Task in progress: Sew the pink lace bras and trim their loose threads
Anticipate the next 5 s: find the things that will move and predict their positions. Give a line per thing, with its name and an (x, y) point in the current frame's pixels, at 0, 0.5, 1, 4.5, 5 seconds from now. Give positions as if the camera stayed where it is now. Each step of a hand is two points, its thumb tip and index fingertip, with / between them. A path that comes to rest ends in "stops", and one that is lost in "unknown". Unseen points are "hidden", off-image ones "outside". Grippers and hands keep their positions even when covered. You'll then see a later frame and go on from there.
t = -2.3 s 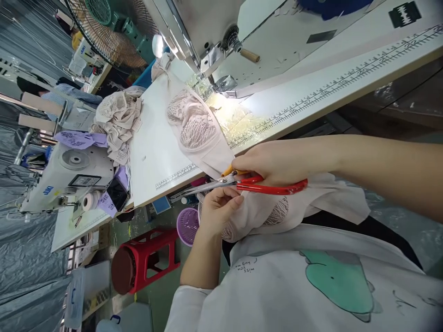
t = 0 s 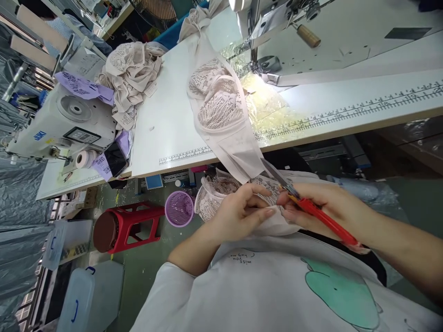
red and yellow handled scissors: (305, 203) (307, 212) (309, 220) (347, 188) (321, 172)
pale pink lace bra: (270, 217) (273, 211) (267, 216) (276, 223) (284, 228)
left hand: (280, 214)/(271, 200) (239, 204)/(243, 207) (254, 209)/(258, 214) (270, 198)/(259, 183) (286, 198)/(275, 194)

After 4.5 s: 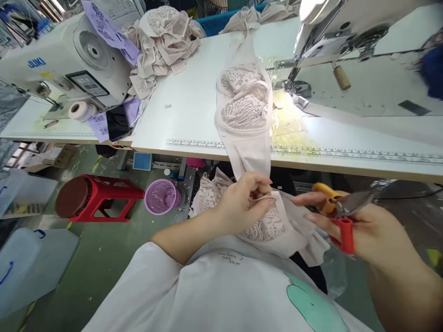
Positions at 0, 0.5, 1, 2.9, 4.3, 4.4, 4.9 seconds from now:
red and yellow handled scissors: (344, 212) (331, 191) (283, 209) (333, 235) (347, 211) (348, 208) (325, 186)
pale pink lace bra: (273, 226) (279, 233) (252, 219) (250, 208) (251, 211) (261, 219) (270, 220)
left hand: (274, 203)/(268, 187) (290, 206)/(280, 201) (266, 182)/(252, 187) (225, 166)/(213, 167) (250, 183)/(241, 186) (278, 196)/(265, 199) (285, 198)/(277, 201)
right hand: (301, 211)/(302, 205) (284, 200)/(295, 193) (265, 215)/(284, 214) (309, 224)/(309, 226) unknown

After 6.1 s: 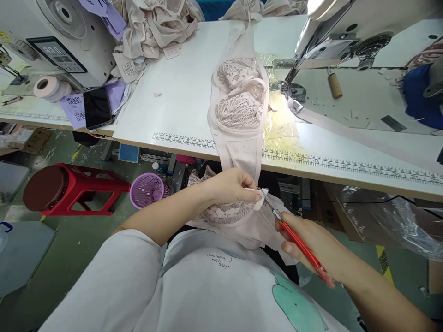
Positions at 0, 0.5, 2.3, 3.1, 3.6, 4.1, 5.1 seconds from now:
red and yellow handled scissors: (292, 234) (289, 232) (303, 216) (271, 195) (270, 196) (278, 202) (291, 209)
pale pink lace bra: (237, 219) (236, 218) (250, 218) (239, 216) (240, 217) (244, 219) (247, 220)
left hand: (264, 201)/(253, 202) (265, 204)/(254, 202) (266, 196)/(244, 194) (251, 186)/(238, 189) (252, 190)/(237, 189) (256, 195)/(239, 194) (265, 203)/(242, 192)
right hand: (276, 239)/(288, 238) (271, 230)/(290, 239) (282, 213)/(283, 212) (243, 198)/(253, 199) (241, 201)/(252, 199) unknown

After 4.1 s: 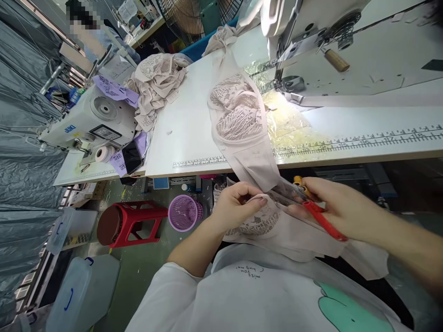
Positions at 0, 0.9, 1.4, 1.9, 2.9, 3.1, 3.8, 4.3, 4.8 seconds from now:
red and yellow handled scissors: (308, 203) (333, 208) (335, 211) (343, 219) (346, 224) (347, 225) (348, 211) (312, 196) (310, 197)
pale pink lace bra: (271, 228) (274, 229) (277, 232) (277, 231) (279, 232) (278, 232) (281, 231) (278, 228) (276, 226)
left hand: (274, 201)/(262, 202) (284, 208)/(264, 199) (289, 216)/(271, 211) (289, 216)/(273, 212) (287, 218)/(273, 215) (284, 218)/(269, 214) (287, 215)/(271, 211) (276, 202)/(261, 201) (278, 200)/(265, 205)

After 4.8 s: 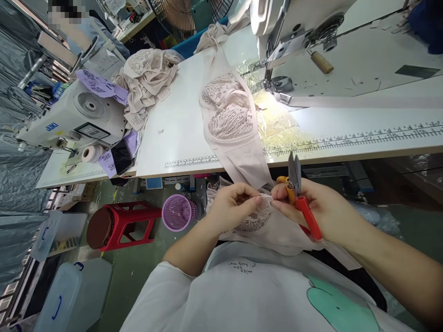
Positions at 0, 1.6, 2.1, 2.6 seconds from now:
red and yellow handled scissors: (298, 196) hidden (327, 226) (338, 209)
left hand: (268, 199)/(256, 203) (276, 211)/(262, 211) (275, 213)/(262, 213) (272, 206)/(257, 208)

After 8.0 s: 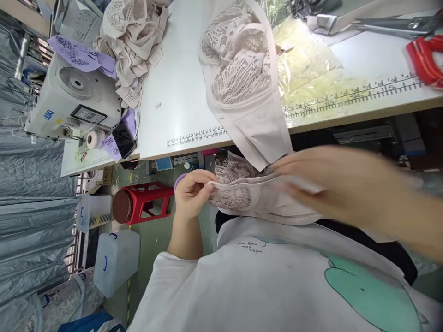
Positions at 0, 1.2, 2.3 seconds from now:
pale pink lace bra: (256, 199) (249, 206) (261, 205)
left hand: (213, 184)/(213, 187) (214, 182)/(209, 182) (268, 207)/(263, 200)
right hand: (251, 183)/(248, 175) (255, 209)/(260, 215) (261, 201)/(271, 198)

